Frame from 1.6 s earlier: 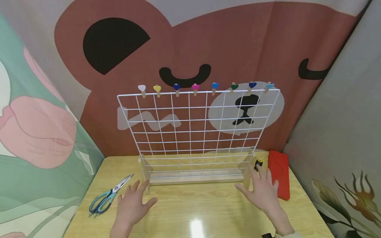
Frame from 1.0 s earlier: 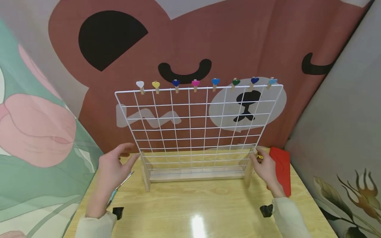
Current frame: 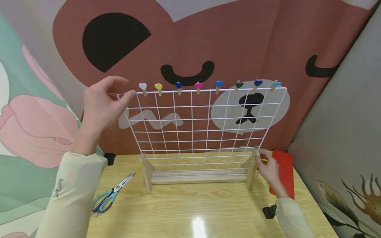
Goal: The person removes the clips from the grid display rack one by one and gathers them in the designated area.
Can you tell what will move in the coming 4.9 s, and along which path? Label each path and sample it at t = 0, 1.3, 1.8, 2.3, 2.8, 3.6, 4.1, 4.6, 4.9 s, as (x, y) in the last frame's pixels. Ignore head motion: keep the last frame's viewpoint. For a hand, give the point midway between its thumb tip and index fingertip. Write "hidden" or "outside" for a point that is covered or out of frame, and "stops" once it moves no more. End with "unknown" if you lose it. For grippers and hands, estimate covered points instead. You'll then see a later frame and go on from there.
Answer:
white heart clip: (143, 89) (145, 90) (144, 89) (131, 84) (118, 114) (130, 162) (138, 182) (144, 193) (147, 197)
left hand: (132, 87) (146, 85) (145, 83) (131, 77) (117, 106) (132, 158) (141, 178) (146, 189) (149, 194)

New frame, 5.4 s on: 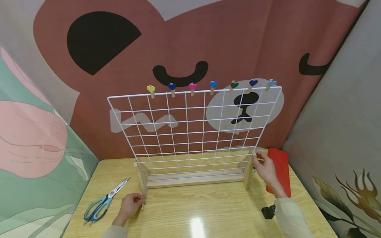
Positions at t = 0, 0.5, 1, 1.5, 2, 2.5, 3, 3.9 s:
left hand: (145, 201) (145, 201) (142, 198) (136, 180) (139, 156) (143, 123) (139, 87) (159, 88)

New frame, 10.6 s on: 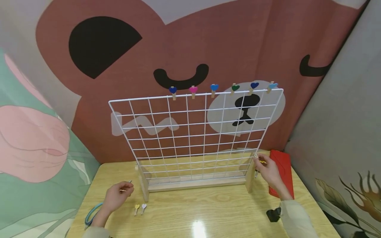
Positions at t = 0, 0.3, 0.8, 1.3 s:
left hand: (134, 188) (141, 174) (146, 146) (158, 120)

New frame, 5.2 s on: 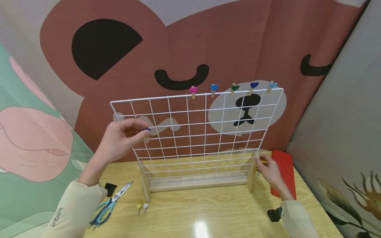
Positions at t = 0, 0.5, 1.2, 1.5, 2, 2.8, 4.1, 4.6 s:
dark blue heart clip: (146, 134) (148, 163) (143, 181) (145, 190) (139, 202) (133, 206) stops
left hand: (149, 132) (152, 162) (146, 179) (148, 187) (142, 196) (134, 203) (133, 204) (131, 186)

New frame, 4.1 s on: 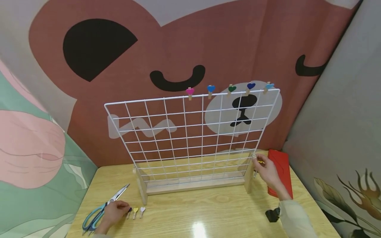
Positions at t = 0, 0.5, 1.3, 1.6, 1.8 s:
left hand: (129, 208) (127, 189) (144, 160) (151, 143) (159, 130)

